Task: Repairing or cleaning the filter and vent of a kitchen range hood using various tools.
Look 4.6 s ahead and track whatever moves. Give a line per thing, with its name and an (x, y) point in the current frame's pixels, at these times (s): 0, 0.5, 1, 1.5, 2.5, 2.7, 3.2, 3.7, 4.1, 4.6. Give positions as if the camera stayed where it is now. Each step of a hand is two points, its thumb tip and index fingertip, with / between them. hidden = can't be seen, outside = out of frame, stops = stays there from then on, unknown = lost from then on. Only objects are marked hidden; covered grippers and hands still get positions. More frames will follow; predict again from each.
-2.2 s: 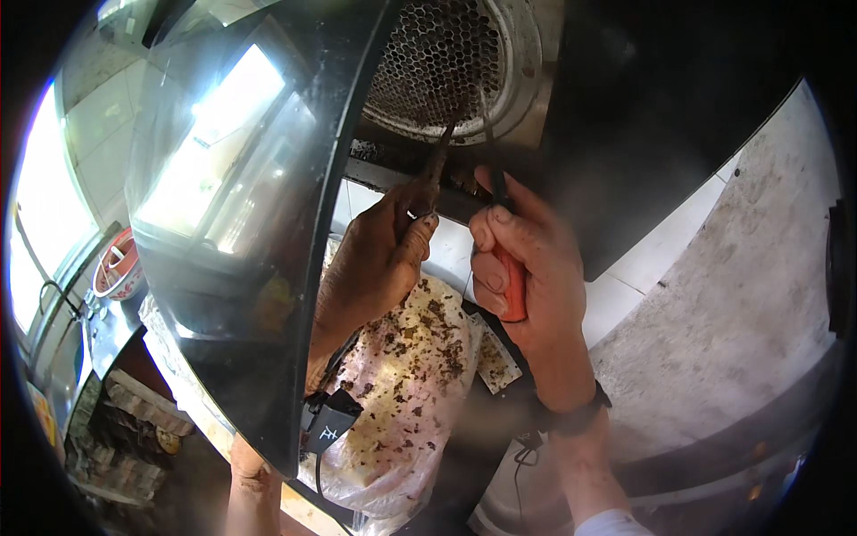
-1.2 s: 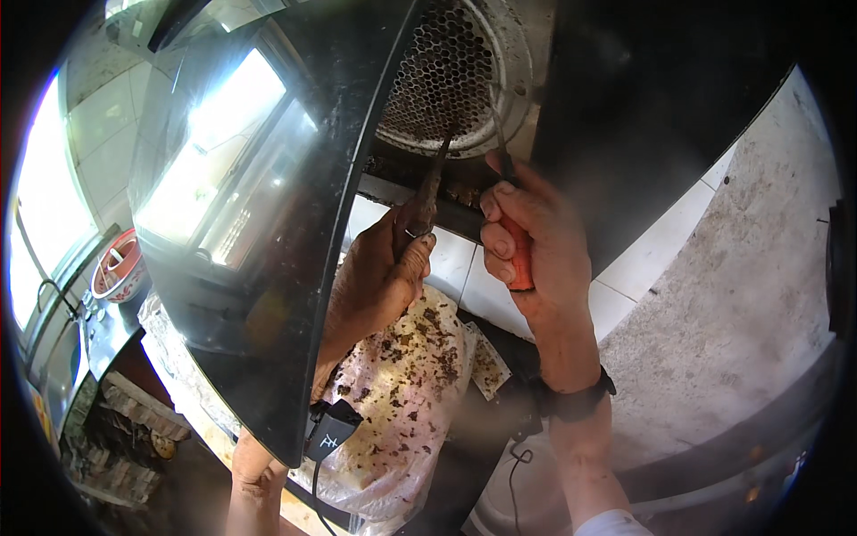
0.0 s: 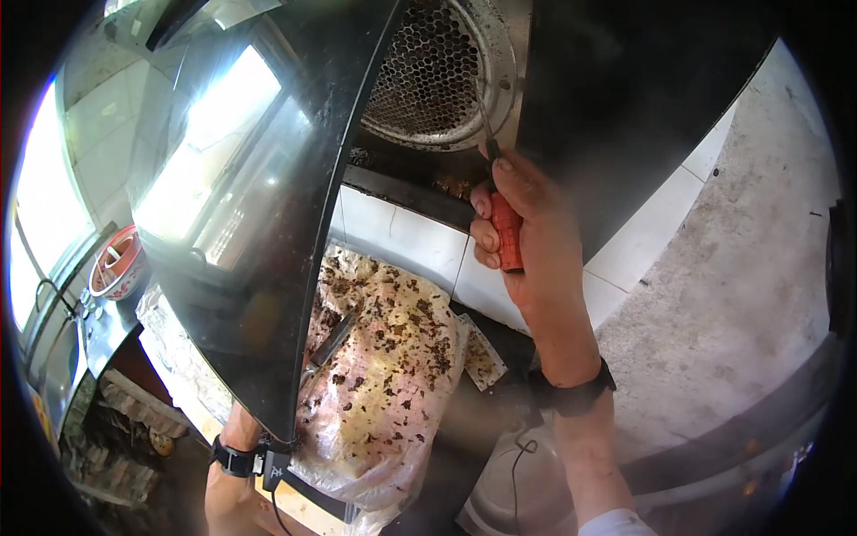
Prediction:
red-handled screwdriver: (495, 167) (495, 176) (496, 167) (499, 162) (482, 155) (486, 161) (489, 159) (491, 160) stops
dark metal scissors: hidden hidden hidden hidden hidden (381, 184) (399, 162) (403, 154) (418, 130) (412, 126)
left hand: (306, 323)/(300, 297) (254, 332)/(246, 310) (250, 333)/(240, 312) (272, 321)/(258, 296) (276, 362)/(268, 344) (292, 349)/(287, 332) (422, 187)/(411, 204) (431, 162)/(424, 180) (394, 126)/(436, 145) (415, 124)/(445, 147)
right hand: (500, 166)/(477, 156) (491, 186)/(483, 166) (494, 172)/(478, 156) (499, 173)/(476, 171) (486, 160)/(470, 161) stops

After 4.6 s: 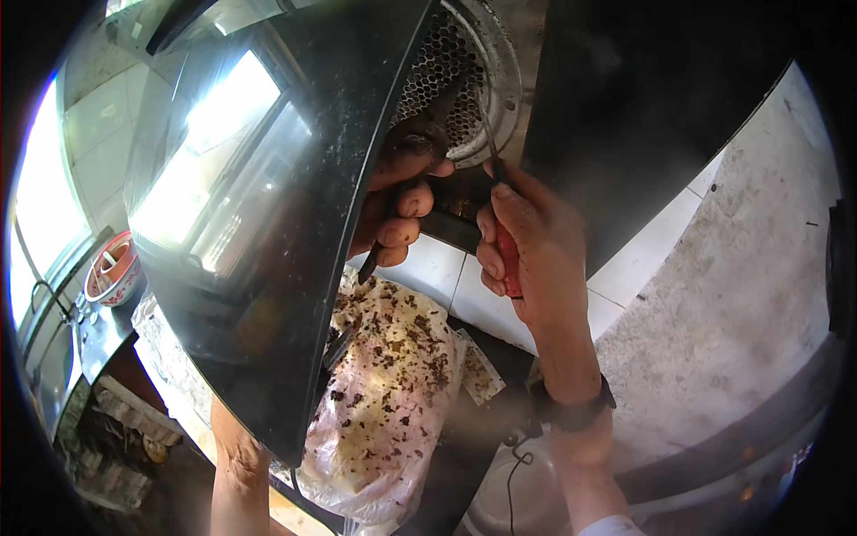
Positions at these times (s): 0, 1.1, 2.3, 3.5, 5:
red-handled screwdriver: (499, 185) (519, 185) (533, 233) (433, 355) (369, 370)
dark metal scissors: (418, 147) (417, 187) (447, 158) (315, 258) hidden
left hand: (421, 145)/(450, 168) (469, 195)/(463, 200) (464, 164)/(482, 180) (310, 266)/(348, 260) (261, 368)/(270, 361)
right hand: (498, 191)/(481, 175) (509, 198)/(494, 181) (529, 239)/(516, 211) (433, 361)/(433, 333) (325, 420)/(322, 413)

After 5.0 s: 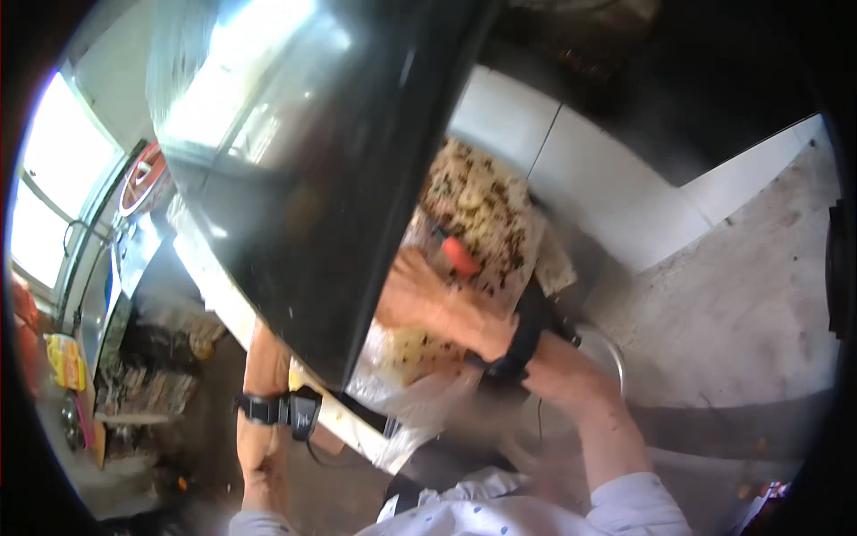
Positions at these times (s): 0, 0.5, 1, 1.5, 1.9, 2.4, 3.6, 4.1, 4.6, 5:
dark metal scissors: hidden hidden (416, 219) (433, 175) hidden hidden (408, 257) (408, 239) (408, 245) (421, 245)
thin metal pick: hidden (411, 287) (561, 23) outside (509, 79) (486, 141) outside outside outside outside
left hand: (306, 241)/(318, 232) (336, 224)/(342, 213) (347, 249)/(358, 237) (306, 329)/(318, 317) (350, 269)/(367, 259) (397, 190)/(400, 165) (376, 223)/(423, 205) (379, 226)/(420, 205) (380, 233)/(422, 208) (407, 245)/(441, 222)
right hand: (378, 300)/(375, 292) (426, 304)/(425, 298) (571, 38)/(539, 38) (597, 10)/(566, 8) (527, 91)/(504, 99) (514, 160)/(492, 175) outside (596, 17)/(573, 22) outside outside

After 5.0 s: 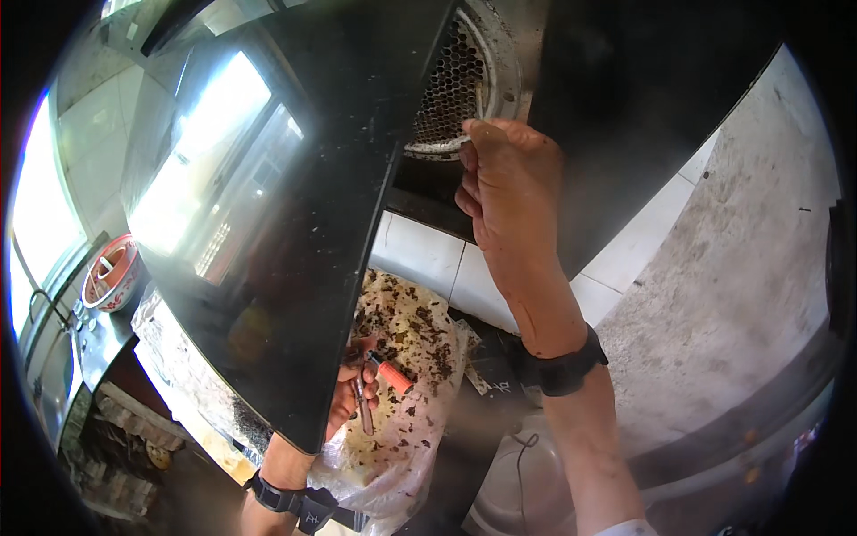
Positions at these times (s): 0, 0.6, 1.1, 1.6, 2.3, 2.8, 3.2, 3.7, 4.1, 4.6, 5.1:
dark metal scissors: (356, 368) (342, 371) (340, 368) (331, 363) (326, 368) (323, 372) (325, 385) (332, 410) (338, 403) (345, 388) (346, 410)
thin metal pick: (478, 113) (443, 138) (466, 136) (395, 292) (384, 271) (460, 139) (465, 122) (455, 126) (458, 118) (470, 118) (479, 126)
left hand: (344, 370)/(370, 348) (335, 375)/(355, 351) (329, 377)/(350, 355) (322, 373)/(336, 351) (350, 348)/(351, 332) (336, 370)/(351, 380) (326, 388)/(334, 364) (327, 393)/(337, 370) (337, 393)/(345, 366) (350, 393)/(356, 365) (343, 397)/(350, 370)
right hand: (473, 135)/(468, 150) (463, 173)/(448, 176) (465, 168)/(460, 174) (406, 291)/(401, 290) (419, 283)/(408, 285) (473, 169)/(448, 168) (469, 137)/(456, 137) (456, 141)/(439, 148) (451, 136)/(441, 140) (469, 168)/(467, 172) (472, 195)/(470, 166)

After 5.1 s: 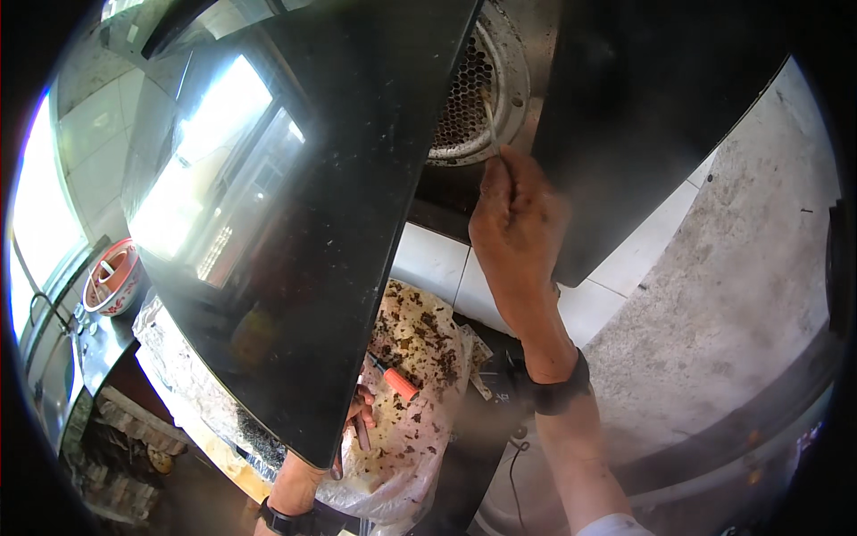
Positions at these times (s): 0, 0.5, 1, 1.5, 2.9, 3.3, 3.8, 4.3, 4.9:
dark metal scissors: (358, 415) (342, 396) (352, 429) (299, 465) (355, 434) (362, 432) (363, 441) (361, 431) hidden
thin metal pick: (493, 133) (488, 100) hidden hidden hidden (523, 123) (519, 129) (515, 134) (501, 129)
left hand: (355, 403)/(362, 376) (307, 383)/(335, 371) (309, 406)/(321, 386) (298, 409)/(313, 394) (301, 406)/(320, 386) (298, 398)/(319, 381) (288, 404)/(313, 390) (298, 397)/(319, 385) (289, 408)/(274, 384)
right hand: (486, 202)/(485, 173) (483, 131)/(487, 122) (484, 113)/(484, 112) (527, 121)/(524, 116) (511, 89)/(511, 100) (550, 170)/(544, 131) (498, 139)/(499, 130) (516, 199)/(533, 172) (513, 169)/(509, 146)

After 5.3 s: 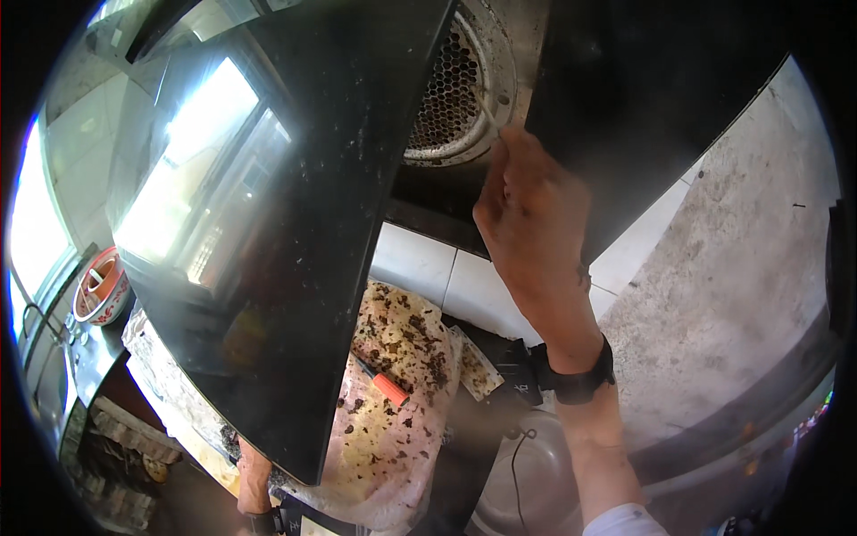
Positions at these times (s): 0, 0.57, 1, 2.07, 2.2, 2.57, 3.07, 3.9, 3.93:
thin metal pick: (493, 122) (488, 118) (485, 115) (477, 131) (480, 131) (487, 122) (475, 99) (494, 97) (498, 100)
left hand: (281, 402)/(246, 371) (282, 429)/(261, 395) (283, 424)/(262, 391) (286, 431)/(258, 395) (289, 435)/(259, 395) (289, 437)/(260, 397) (284, 434)/(261, 397) stops
right hand: (485, 176)/(504, 158) (500, 145)/(503, 149) (486, 138)/(469, 139) (488, 155)/(486, 147) (488, 155)/(487, 146) (494, 154)/(494, 143) (478, 136)/(487, 141) (512, 131)/(514, 130) (514, 140)/(520, 141)

